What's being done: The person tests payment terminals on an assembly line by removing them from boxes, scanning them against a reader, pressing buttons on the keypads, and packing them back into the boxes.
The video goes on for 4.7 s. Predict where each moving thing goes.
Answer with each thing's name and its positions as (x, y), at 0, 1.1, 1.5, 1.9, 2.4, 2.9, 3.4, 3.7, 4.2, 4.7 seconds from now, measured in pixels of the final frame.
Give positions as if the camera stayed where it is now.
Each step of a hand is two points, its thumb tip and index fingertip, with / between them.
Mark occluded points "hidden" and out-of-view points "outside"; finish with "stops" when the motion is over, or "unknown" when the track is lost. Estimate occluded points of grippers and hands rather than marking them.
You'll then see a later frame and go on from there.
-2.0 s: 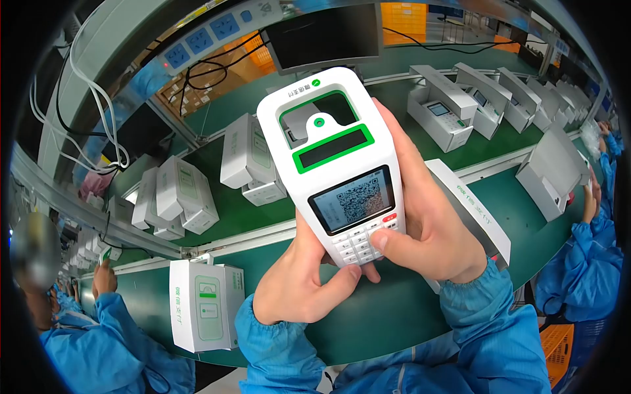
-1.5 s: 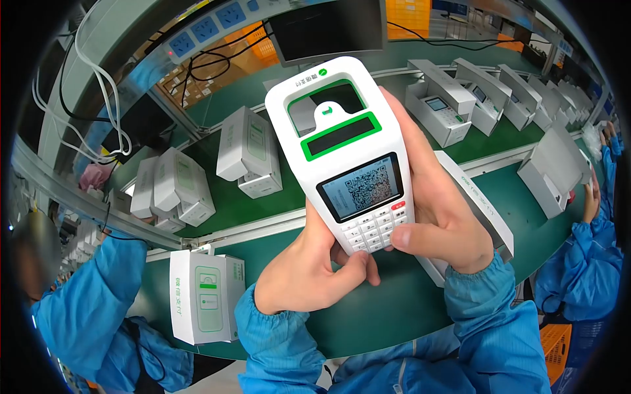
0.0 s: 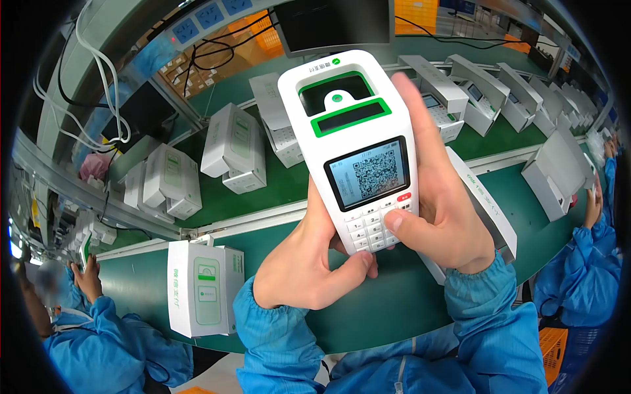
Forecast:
white and green payment terminal: (352, 153) (387, 143) (399, 137) (416, 134) (435, 129) (450, 126) (457, 110) (464, 112) (549, 180) (579, 196)
left hand: (357, 254)/(350, 166) (389, 252)/(377, 168) (404, 247)/(391, 161) (414, 242)/(395, 155) (450, 227)/(415, 141) (464, 224)/(428, 135) (478, 206)/(426, 117) (484, 206)/(435, 121) (549, 221)/(511, 144) (506, 264)/(507, 248)
right hand: (393, 217)/(395, 86) (448, 218)/(427, 78) (449, 206)/(437, 74) (474, 199)/(447, 71) (500, 198)/(461, 71) (498, 190)/(471, 73) (513, 200)/(473, 78) (516, 194)/(481, 75) (583, 202)/(533, 164) (580, 231)/(583, 181)

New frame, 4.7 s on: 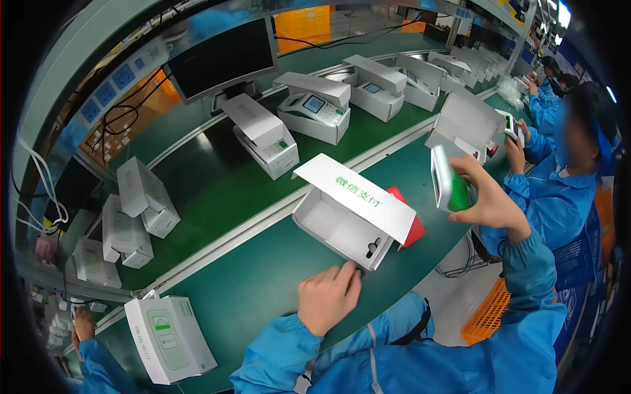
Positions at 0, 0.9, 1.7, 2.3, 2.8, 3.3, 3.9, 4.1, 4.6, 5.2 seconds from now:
white and green payment terminal: (450, 180) (441, 170) (482, 269) (354, 224) (223, 204) (189, 186) stops
white cardboard box with green lettering: (350, 215) (384, 177) (396, 196) (377, 207) (213, 191) (176, 165) stops
white and green payment terminal: (314, 106) (314, 106) (314, 106) (314, 106) (313, 99) (348, 142) (360, 163) (352, 130) (313, 117) (309, 132)
white cardboard box with green lettering: (314, 110) (314, 110) (314, 110) (314, 110) (314, 97) (355, 137) (379, 159) (433, 147) stops
left hand: (359, 277)/(352, 264) (358, 264)/(359, 257) (392, 265)/(383, 249) (381, 288)/(370, 272) (238, 234)/(223, 226) (162, 202)/(158, 198) (258, 168)/(264, 162) (323, 162)/(312, 144) (327, 201)/(280, 126) (348, 193)/(289, 114)
right hand: (454, 221)/(447, 164) (457, 181)/(439, 165) (506, 294)/(486, 254) (376, 259)/(351, 227) (340, 150)/(331, 123) (364, 175)/(362, 150) (367, 184)/(358, 133) (337, 161)/(356, 97) (330, 66)/(296, 51) (371, 134)/(326, 40)

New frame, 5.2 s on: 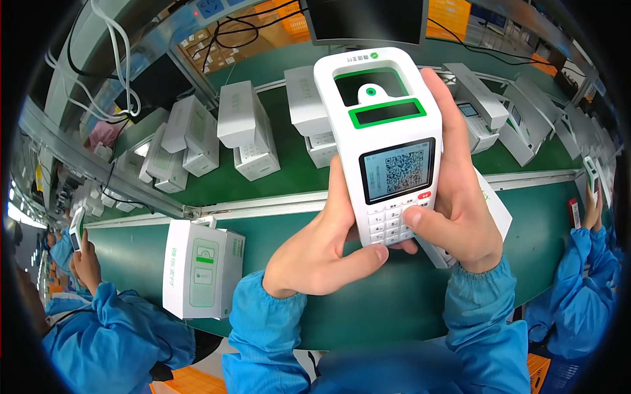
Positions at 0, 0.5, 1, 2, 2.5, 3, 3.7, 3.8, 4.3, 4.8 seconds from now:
white and green payment terminal: (383, 148) (386, 145) (393, 151) (406, 152) (407, 149) (407, 150) (416, 153) (417, 152) (422, 151) (427, 151)
left hand: (380, 246)/(363, 140) (385, 248)/(373, 142) (404, 253)/(385, 144) (421, 254)/(407, 150) (426, 253)/(406, 149) (424, 254)/(412, 155) (437, 255)/(417, 147) (439, 256)/(420, 147) (447, 255)/(426, 148) (456, 251)/(435, 146)
right hand: (422, 215)/(425, 78) (433, 219)/(437, 80) (463, 235)/(445, 92) (481, 231)/(466, 87) (472, 222)/(470, 88) (489, 235)/(477, 90) (496, 232)/(483, 88) (494, 227)/(485, 88) (495, 220)/(497, 90) (504, 225)/(501, 91)

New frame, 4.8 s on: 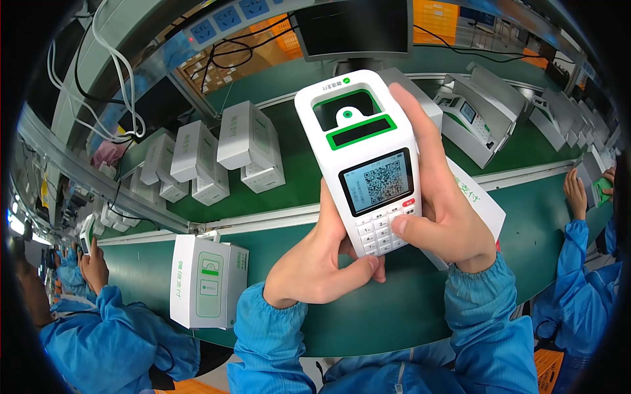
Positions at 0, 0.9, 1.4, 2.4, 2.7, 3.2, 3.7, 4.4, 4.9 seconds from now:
white and green payment terminal: (362, 164) (443, 148) (486, 128) hidden hidden (578, 235) (574, 225) (610, 234) hidden
white cardboard box with green lettering: (471, 211) (471, 211) (471, 211) (471, 211) (471, 211) (434, 197) (447, 202) (469, 191) (493, 191)
left hand: (368, 257)/(344, 160) (400, 246)/(362, 155) (411, 227)/(365, 151) (505, 248)/(461, 163) (475, 230)/(469, 201) (474, 263)/(472, 244) (480, 260)/(478, 243) (493, 252)/(492, 234) (498, 268)/(498, 246)
right hand: (407, 228)/(395, 92) (426, 220)/(417, 86) (445, 227)/(416, 102) (536, 216)/(489, 190) (582, 274)/(557, 232) (551, 265)/(551, 224) (553, 258)/(551, 228) (581, 275)/(566, 239) (556, 301)/(562, 247)

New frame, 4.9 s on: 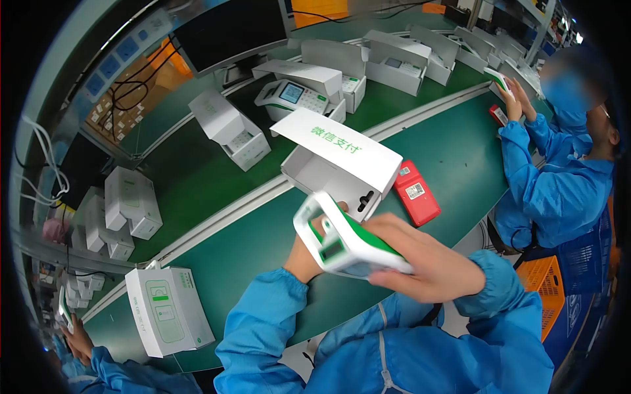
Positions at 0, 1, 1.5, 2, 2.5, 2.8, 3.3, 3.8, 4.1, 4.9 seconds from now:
white and green payment terminal: (350, 239) hidden hidden (249, 117) (210, 120) (210, 120) (210, 120) hidden hidden hidden
white cardboard box with green lettering: (337, 165) (313, 189) (282, 189) (265, 103) (186, 145) stops
white and green payment terminal: (293, 96) (292, 94) (340, 141) (377, 188) (375, 164) (359, 144) (255, 133) (229, 116) (232, 116) (240, 108)
white cardboard box with green lettering: (302, 95) (302, 94) (357, 143) (432, 149) stops
left hand: (353, 238)/(346, 217) (337, 256)/(327, 249) (304, 252)/(295, 247) (282, 137)/(268, 128) (332, 189)/(332, 187) (324, 176)/(324, 166) (290, 223)/(257, 141) (267, 219)/(246, 143) (276, 224)/(247, 146) (292, 215)/(255, 141)
right hand: (382, 274)/(362, 221) (315, 138)/(347, 89) (367, 200)/(407, 155) (370, 313)/(367, 288) (365, 172)/(391, 130) (345, 168)/(376, 105) (251, 98)/(272, 48) (291, 164)/(272, 60) (284, 161)/(261, 68) (297, 160)/(279, 54)

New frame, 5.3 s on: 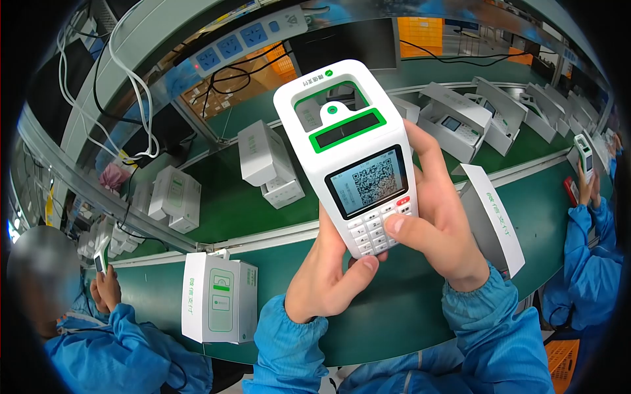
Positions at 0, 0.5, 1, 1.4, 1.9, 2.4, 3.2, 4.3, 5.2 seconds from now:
white and green payment terminal: (352, 161) (376, 154) (371, 153) (390, 147) (402, 144) (455, 147) (566, 220) (554, 225) (578, 191)
white cardboard box with green lettering: (488, 222) (488, 222) (488, 222) (488, 222) (488, 222) (488, 222) (488, 222) (513, 205) (522, 198)
left hand: (370, 259)/(354, 186) (395, 248)/(373, 184) (405, 244)/(370, 175) (419, 237)/(383, 169) (429, 228)/(394, 162) (462, 221)/(415, 164) (511, 269)/(509, 263) (515, 271)/(518, 257) (528, 261)/(529, 245)
right hand: (393, 216)/(390, 121) (422, 209)/(411, 116) (415, 209)/(407, 115) (457, 222)/(424, 110) (464, 219)/(432, 107) (524, 188)/(464, 137) (572, 244)/(576, 198) (569, 237)/(560, 209) (594, 193)/(576, 185)

